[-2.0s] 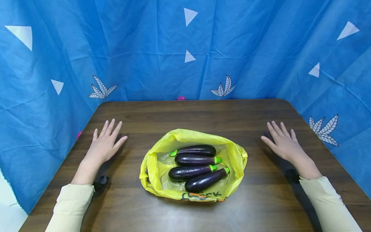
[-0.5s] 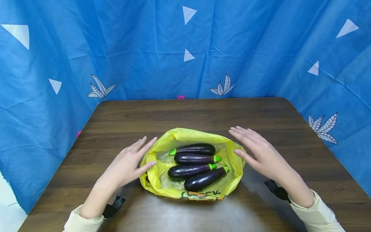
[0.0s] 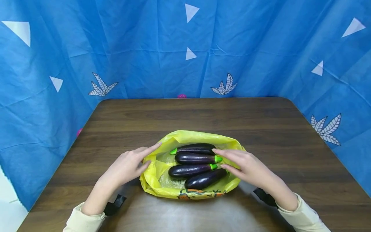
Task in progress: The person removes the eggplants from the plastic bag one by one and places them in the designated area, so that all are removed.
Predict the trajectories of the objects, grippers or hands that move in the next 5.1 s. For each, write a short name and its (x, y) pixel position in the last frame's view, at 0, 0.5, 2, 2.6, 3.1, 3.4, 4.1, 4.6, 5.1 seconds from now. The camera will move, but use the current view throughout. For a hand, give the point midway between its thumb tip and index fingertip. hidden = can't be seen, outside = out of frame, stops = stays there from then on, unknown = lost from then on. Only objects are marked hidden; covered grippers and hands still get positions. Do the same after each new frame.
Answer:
right hand: (217, 161) (215, 167) (216, 177) (216, 177) (214, 176) (213, 177) (209, 178) stops

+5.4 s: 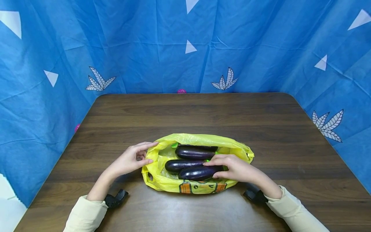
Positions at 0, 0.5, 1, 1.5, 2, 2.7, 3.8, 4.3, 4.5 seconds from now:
dark purple eggplant: (201, 172) (202, 171) (202, 170) (202, 169) (205, 166) (215, 153) (233, 121) stops
right hand: (208, 173) (208, 172) (209, 170) (210, 169) (213, 166) (226, 155) (242, 126) (238, 125) (238, 126)

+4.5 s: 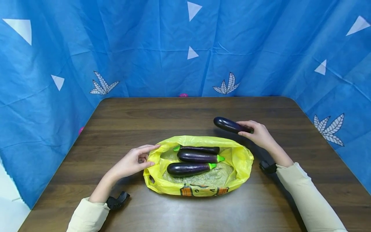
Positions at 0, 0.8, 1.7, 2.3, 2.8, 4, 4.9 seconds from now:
right hand: (239, 129) (240, 131) (240, 133) (240, 133) (243, 133) (243, 130) (231, 137)

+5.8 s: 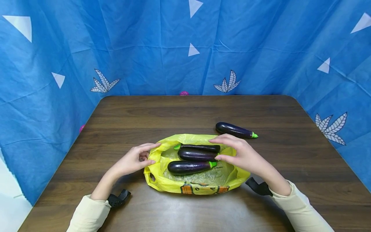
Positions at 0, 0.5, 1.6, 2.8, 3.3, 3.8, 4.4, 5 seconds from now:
right hand: (214, 152) (204, 159) (199, 166) (198, 172) stops

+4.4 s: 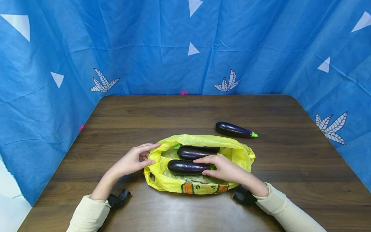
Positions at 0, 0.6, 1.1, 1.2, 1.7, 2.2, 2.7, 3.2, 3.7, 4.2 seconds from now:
dark purple eggplant: (190, 167) (189, 168) (189, 167) (189, 167) (189, 167) (190, 166) (192, 163) (194, 160) (196, 159) (199, 156)
right hand: (197, 169) (197, 169) (197, 170) (197, 169) (198, 169) (199, 167) (201, 165) (204, 162) (206, 161) (210, 159)

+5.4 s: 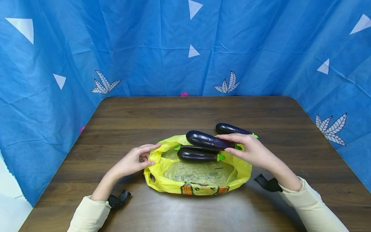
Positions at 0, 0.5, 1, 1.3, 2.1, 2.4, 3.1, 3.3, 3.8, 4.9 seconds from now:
dark purple eggplant: (210, 141) (216, 134) (221, 129) (226, 127) (238, 120) (240, 119) (242, 118) (242, 119) (239, 120) (236, 122)
right hand: (223, 145) (228, 138) (233, 133) (238, 131) (250, 126) (251, 125) (253, 122) (251, 122) (248, 122) (245, 124)

